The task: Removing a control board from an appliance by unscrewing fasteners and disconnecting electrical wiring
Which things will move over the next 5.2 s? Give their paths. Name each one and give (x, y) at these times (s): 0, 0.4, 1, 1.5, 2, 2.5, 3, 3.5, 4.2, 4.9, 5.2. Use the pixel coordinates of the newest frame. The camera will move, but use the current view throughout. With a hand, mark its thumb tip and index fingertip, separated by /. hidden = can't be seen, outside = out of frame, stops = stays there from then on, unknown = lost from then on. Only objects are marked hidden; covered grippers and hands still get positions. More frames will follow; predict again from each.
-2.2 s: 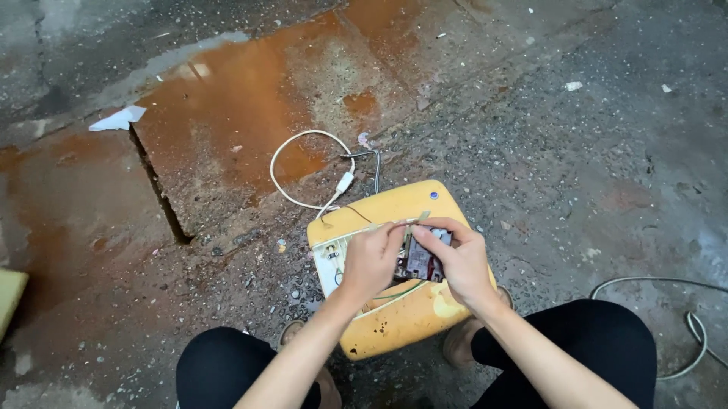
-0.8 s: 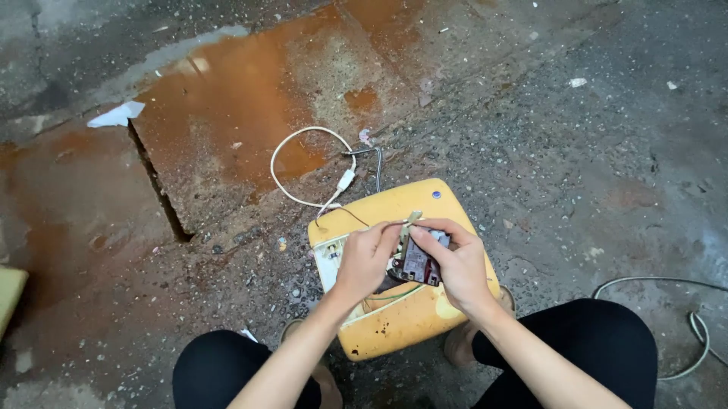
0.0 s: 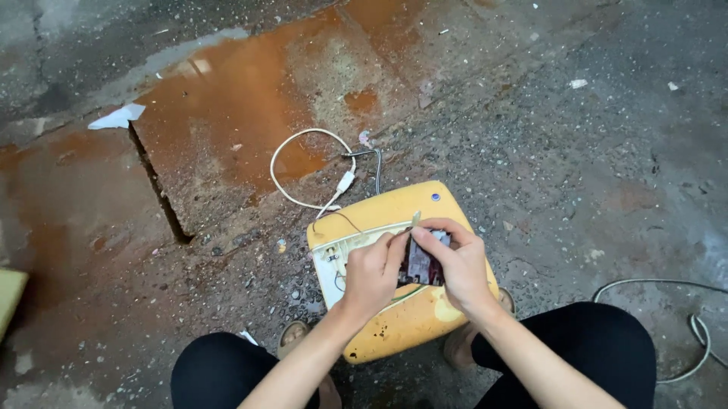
dark maroon control module: (420, 260) (423, 257) (423, 265) (420, 268) (416, 273) (415, 266) (414, 252) (417, 252) (416, 262) (407, 252) (407, 246)
short brown wire with connectors: (409, 234) (408, 238) (425, 266) (423, 257) (420, 267) (409, 257) (410, 233) (412, 237) (406, 246) (393, 235) (387, 219)
left hand: (406, 235)/(403, 256) (373, 227)/(394, 248) (408, 254)/(392, 278) (400, 255)/(388, 282) (396, 267)/(387, 286) (393, 263)/(387, 282) (390, 221)/(384, 256) (394, 229)/(384, 268) (391, 237)/(373, 270) (382, 235)/(378, 257) (383, 225)/(385, 249)
right hand: (410, 235)/(418, 227) (408, 240)/(416, 225) (413, 248)/(410, 237) (408, 241)/(402, 239) (410, 248)/(401, 244) (407, 244)/(400, 237) (401, 218)/(406, 214) (398, 221)/(407, 214) (401, 229)/(410, 226) (403, 242)/(407, 207) (403, 230)/(403, 206)

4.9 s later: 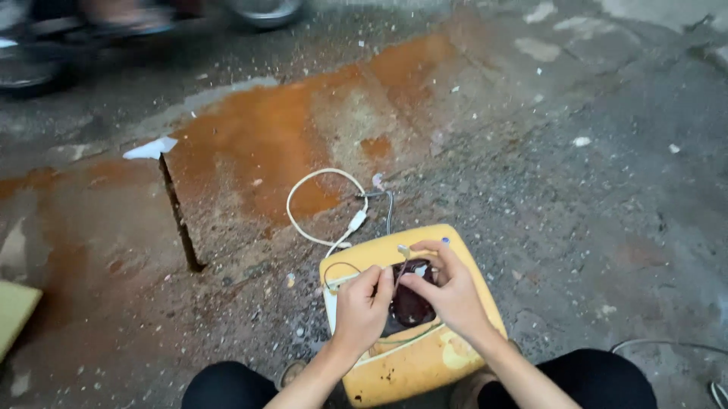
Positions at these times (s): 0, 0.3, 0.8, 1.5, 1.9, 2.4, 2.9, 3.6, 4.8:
dark maroon control module: (413, 291) (413, 286) (417, 294) (414, 281) (414, 279) (420, 288) (416, 290) (416, 286) (428, 292)
short brown wire with connectors: (400, 274) (395, 258) (407, 263) (404, 254) (402, 248) (412, 259) (407, 258) (410, 279) (417, 269)
left hand: (390, 274)/(385, 295) (391, 263)/(392, 287) (401, 268)/(393, 293) (395, 254)/(379, 286) (394, 252)/(394, 273) (400, 260)/(397, 286) (402, 259)/(394, 292) (396, 267)/(394, 290) (404, 265)/(408, 297)
right hand: (409, 281)/(414, 248) (410, 269)/(410, 246) (415, 259)/(405, 266) (401, 248)/(403, 248) (409, 247)/(403, 248) (415, 254)/(412, 259) (406, 256)/(410, 256) (404, 266)/(409, 258) (409, 255)/(416, 259)

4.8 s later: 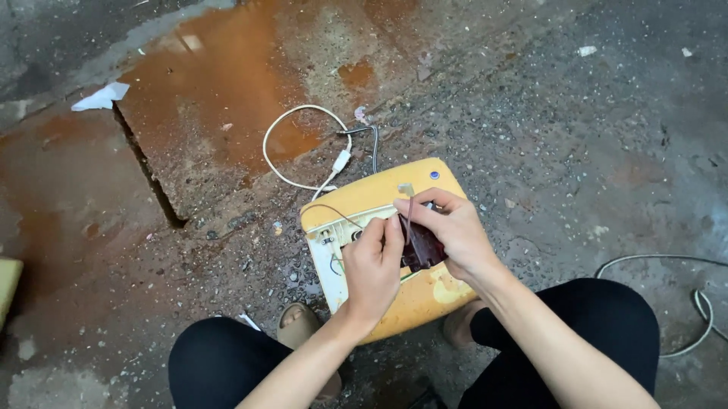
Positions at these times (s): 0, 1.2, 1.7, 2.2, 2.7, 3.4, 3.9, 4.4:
short brown wire with connectors: (408, 218) (425, 240) (436, 236) (443, 250) (440, 244) (440, 236) (438, 237) (441, 231)
left hand: (392, 215)/(398, 248) (408, 243)/(397, 257) (417, 236)/(401, 262) (424, 253)/(408, 275) (423, 246)/(403, 266) (424, 236)/(407, 258) (422, 238)/(406, 264) (425, 231)/(414, 258)
right hand: (400, 204)/(408, 207) (423, 223)/(407, 214) (410, 201)/(411, 228) (411, 222)/(409, 233) (420, 215)/(418, 226) (414, 215)/(412, 225) (410, 215)/(410, 223) (418, 207)/(419, 217)

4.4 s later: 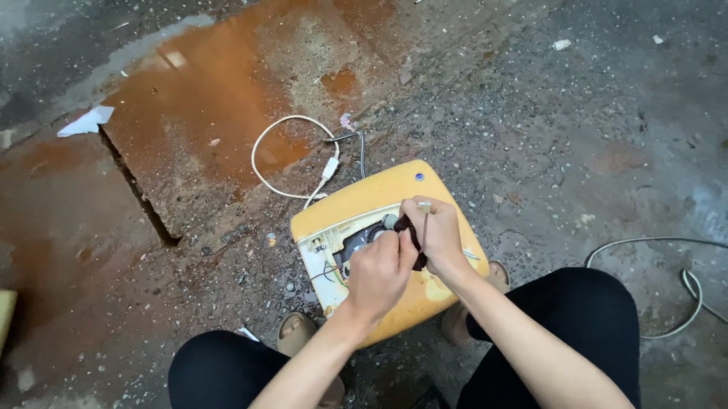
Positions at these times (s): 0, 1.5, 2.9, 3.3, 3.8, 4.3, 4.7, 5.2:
dark maroon control module: (412, 240) (414, 234) (435, 227) (426, 236) (432, 242) (428, 255) (412, 288) (425, 223)
short brown wire with connectors: (425, 228) (426, 218) (339, 218) (385, 228) (372, 275) (354, 259) (249, 249) (255, 202)
left hand: (409, 230)/(400, 257) (411, 221)/(399, 257) (350, 213)/(373, 214) (391, 235)/(407, 222) (408, 258)/(414, 254) (384, 265)/(405, 255) (259, 217)/(270, 205) (263, 191)/(279, 179)
right hand: (402, 207)/(403, 217) (405, 195)/(405, 209) (423, 173)/(418, 203) (428, 173)/(420, 210) (431, 179)/(425, 220) (405, 204)/(410, 232) (369, 232)/(367, 233) (419, 179)/(393, 187)

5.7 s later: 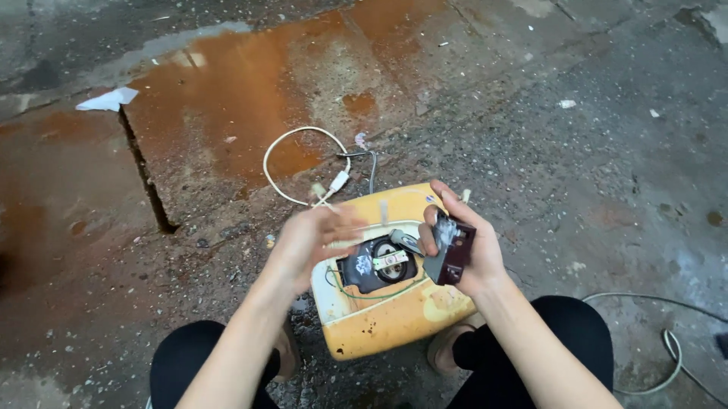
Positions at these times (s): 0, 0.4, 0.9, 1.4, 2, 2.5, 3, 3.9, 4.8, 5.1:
dark maroon control module: (449, 249) (449, 256) (457, 260) (438, 242) (419, 215) (422, 218) (425, 217) (406, 216) (382, 217) (382, 214)
short white wire with connectors: hidden hidden (383, 244) (364, 206) (364, 203) (373, 209) (353, 194) (377, 202) (356, 240) (358, 237)
left hand: (329, 207)/(350, 215) (368, 238)/(374, 201) (391, 272)/(397, 249) (380, 239)/(380, 220) (387, 232)/(381, 215) (394, 232)/(389, 215) (377, 213)/(372, 197) (412, 244)/(395, 196) (372, 205)/(377, 219) (370, 200)/(376, 213)
right hand: (449, 195)/(433, 183) (444, 206)/(426, 201) (445, 206)/(407, 204) (472, 188)/(423, 216) (451, 185)/(412, 210) (445, 192)/(420, 216) (428, 203)/(393, 209) (416, 206)/(382, 222) (375, 249)/(415, 186) (377, 245)/(393, 206)

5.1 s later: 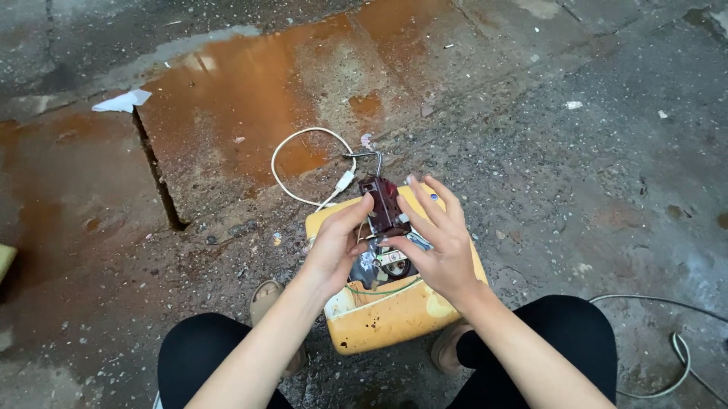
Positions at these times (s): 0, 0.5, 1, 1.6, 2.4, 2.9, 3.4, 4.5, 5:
dark maroon control module: (384, 207) (395, 216) (403, 222) (403, 220) (413, 211) (403, 216) (399, 226) (404, 226) (417, 238)
short white wire with connectors: (361, 229) (364, 197) (374, 201) (371, 195) (362, 202) (368, 201) (378, 213) (380, 215) (406, 227)
left hand: (372, 192)/(379, 206) (394, 223)/(386, 194) (409, 248)/(398, 192) (400, 252)/(396, 189) (370, 214)/(373, 196) (379, 215)/(374, 207) (391, 233)/(379, 198) (380, 232)/(377, 226) (377, 228)/(389, 228)
right hand: (379, 238)/(395, 198) (398, 232)/(422, 184) (410, 235)/(411, 187) (397, 257)/(410, 183) (421, 230)/(417, 186) (412, 235)/(405, 191) (408, 246)/(401, 202) (417, 247)/(404, 207) (425, 266)/(411, 223)

